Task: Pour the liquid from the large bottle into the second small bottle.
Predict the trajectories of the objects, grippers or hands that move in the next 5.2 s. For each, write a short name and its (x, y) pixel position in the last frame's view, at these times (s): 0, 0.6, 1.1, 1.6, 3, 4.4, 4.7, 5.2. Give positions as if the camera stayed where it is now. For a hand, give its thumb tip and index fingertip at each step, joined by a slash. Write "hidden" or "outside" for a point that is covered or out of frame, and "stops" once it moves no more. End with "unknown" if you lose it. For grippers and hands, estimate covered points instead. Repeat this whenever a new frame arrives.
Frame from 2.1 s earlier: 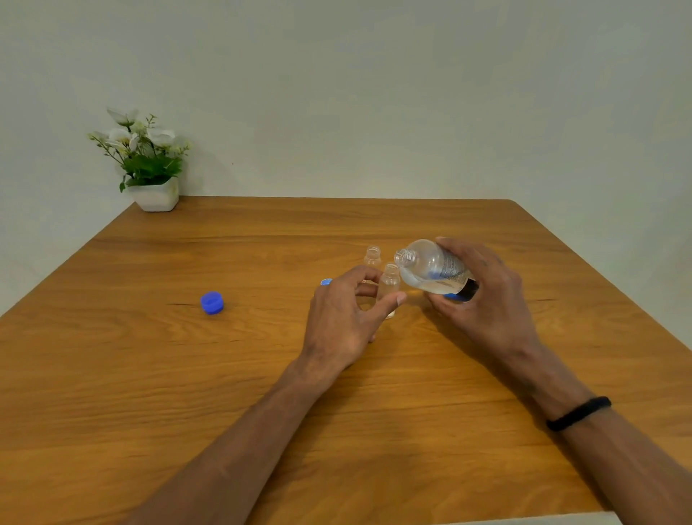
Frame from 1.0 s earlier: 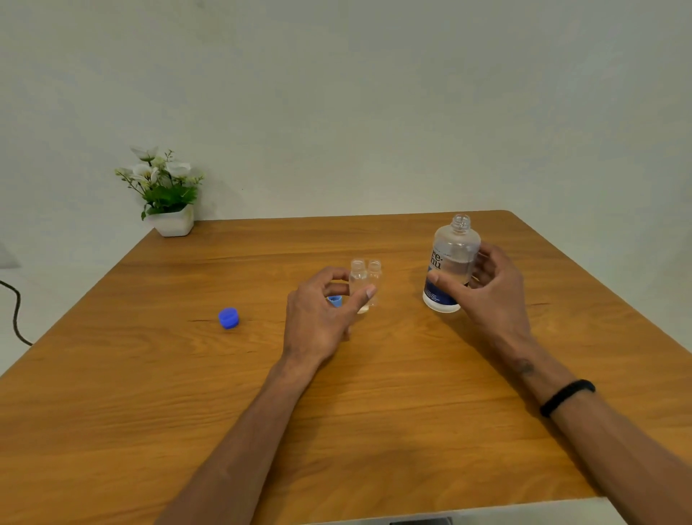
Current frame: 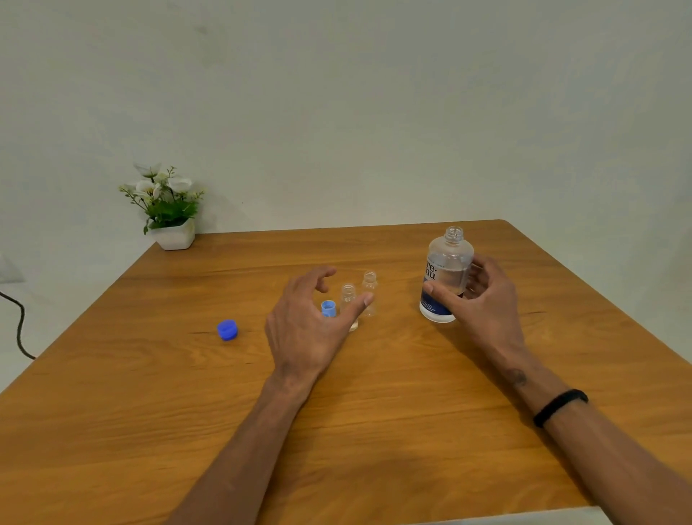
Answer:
small clear bottle: (369, 293) (369, 293) (368, 269) (405, 304) (400, 317) stops
left hand: (369, 291)/(332, 266) (383, 288)/(355, 266) (380, 270)/(360, 253) (414, 310)/(402, 285) (409, 317)/(390, 290) stops
right hand: (429, 286)/(461, 251) (428, 287)/(461, 250) (428, 288)/(461, 251) (436, 295)/(465, 250) (439, 309)/(442, 261) stops

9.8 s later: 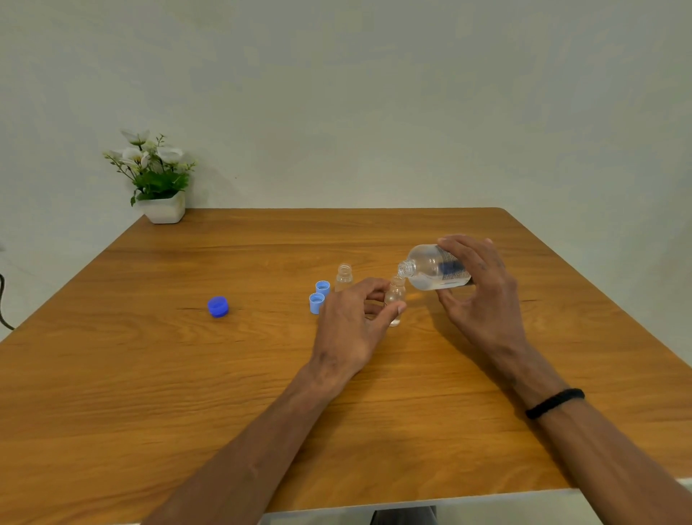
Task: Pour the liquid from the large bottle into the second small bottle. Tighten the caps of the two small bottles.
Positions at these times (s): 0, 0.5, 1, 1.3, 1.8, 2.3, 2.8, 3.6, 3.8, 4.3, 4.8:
large clear bottle with blue label: (438, 267) (438, 267) (437, 268) (436, 269) (451, 265) (454, 265) (457, 259) stops
small clear bottle: (395, 301) (395, 301) (395, 300) (395, 298) (376, 273) (390, 306) (387, 316) stops
small light blue cap: (323, 288) (323, 288) (323, 288) (323, 288) (323, 288) (323, 288) (323, 288) (323, 288) (323, 288) (319, 293) (333, 219)
small light blue cap: (317, 303) (317, 303) (317, 303) (317, 303) (317, 303) (317, 303) (317, 303) (317, 303) (317, 303) (296, 296) (304, 302)
left hand: (404, 299)/(390, 276) (405, 299)/(389, 275) (405, 299)/(388, 274) (405, 295)/(387, 271) (385, 271)/(370, 252) (400, 307)/(387, 288) (396, 325)/(377, 300) (335, 305)/(307, 274) (325, 302)/(310, 276) (299, 301)/(296, 270) (308, 302)/(300, 271)
right hand: (440, 289)/(447, 239) (441, 289)/(447, 239) (439, 290)/(445, 240) (434, 294)/(442, 242) (427, 277)/(463, 236) (438, 273)/(481, 238) (469, 291)/(497, 277) (333, 240)/(342, 222) (315, 268)/(314, 250) (322, 297)/(326, 287) (329, 226)/(337, 217)

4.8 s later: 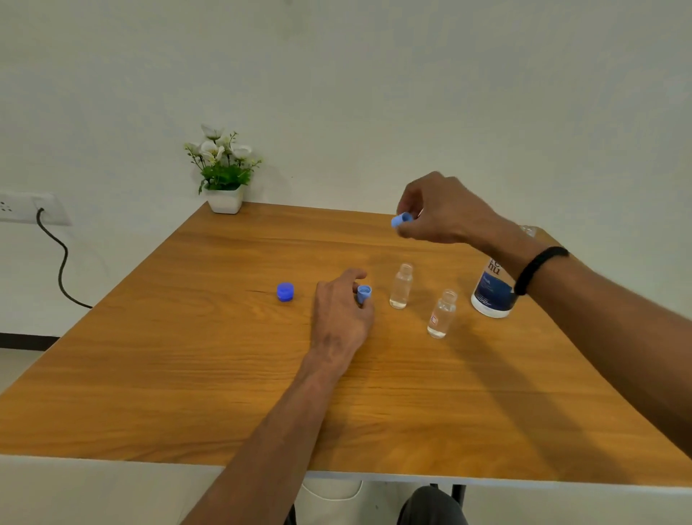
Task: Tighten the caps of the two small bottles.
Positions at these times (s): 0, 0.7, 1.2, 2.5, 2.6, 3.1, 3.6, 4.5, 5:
small clear bottle: (442, 314) (442, 314) (441, 314) (422, 278) (423, 278) (424, 283) stops
small light blue cap: (401, 221) (475, 275) (467, 284) (435, 252) (435, 252) (437, 256) stops
left hand: (367, 295)/(361, 266) (444, 321)/(423, 301) (458, 323)/(438, 297) (434, 288)/(425, 268) (435, 288)/(426, 269) (437, 292)/(426, 271) stops
right hand: (397, 227)/(404, 220) (470, 279)/(468, 259) (464, 290)/(473, 276) (448, 244)/(438, 241) (449, 250)/(442, 243) (444, 262)/(438, 244) (444, 257)/(436, 246) (442, 268)/(437, 252) (449, 256)/(436, 239)

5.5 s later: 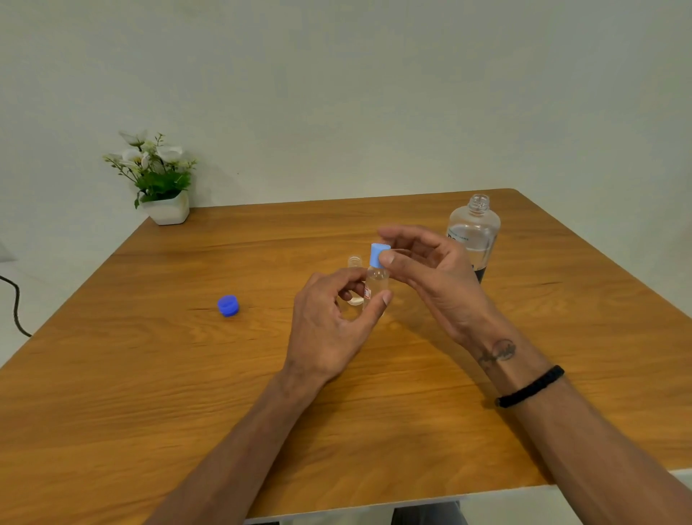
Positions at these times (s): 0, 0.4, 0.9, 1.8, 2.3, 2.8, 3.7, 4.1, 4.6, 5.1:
small clear bottle: (376, 284) (375, 283) (374, 283) (377, 286) (378, 292) (401, 278) (381, 276) stops
small light blue cap: (379, 255) (379, 254) (377, 254) (381, 258) (377, 263) (396, 253) (383, 252) (380, 257) stops
small light blue cap: hidden hidden hidden hidden hidden (318, 297) (318, 275) (333, 265) (371, 253) (395, 242)
left hand: (388, 293)/(373, 270) (387, 292)/(372, 268) (386, 292)/(371, 270) (389, 295)/(375, 272) (389, 300)/(374, 282) (333, 281)/(328, 262) (326, 278)/(319, 251) (343, 257)/(327, 255) (338, 264)/(328, 259) (368, 290)/(358, 273)
right hand: (383, 258)/(383, 234) (397, 238)/(384, 227) (388, 258)/(385, 237) (388, 255)/(382, 233) (377, 265)/(380, 247) (389, 253)/(398, 237) (377, 254)/(385, 233) (363, 272)/(376, 243) (371, 261)/(384, 243) (393, 249)/(402, 230)

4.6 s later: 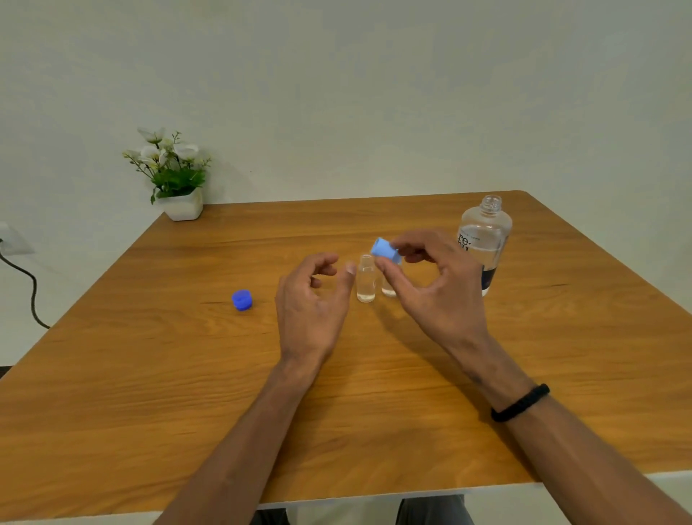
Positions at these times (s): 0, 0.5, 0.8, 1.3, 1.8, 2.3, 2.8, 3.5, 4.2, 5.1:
small clear bottle: (365, 278) (365, 277) (367, 272) (378, 275) (379, 276) stops
small light blue cap: (384, 250) (408, 240) (398, 244) (389, 248) stops
left hand: (351, 261)/(340, 256) (379, 287)/(369, 270) (381, 281)/(371, 260) (393, 286)/(378, 263) (394, 288)/(378, 263) (394, 288)/(378, 264) (396, 290)/(383, 264) stops
right hand: (383, 258)/(396, 241) (405, 247)/(414, 229) (400, 247)/(403, 224) (390, 253)/(395, 231) (393, 253)/(393, 235) (391, 249)/(394, 236) (387, 253)/(394, 238) (391, 253)/(396, 238) (400, 244)/(402, 224) (397, 252)/(396, 233)

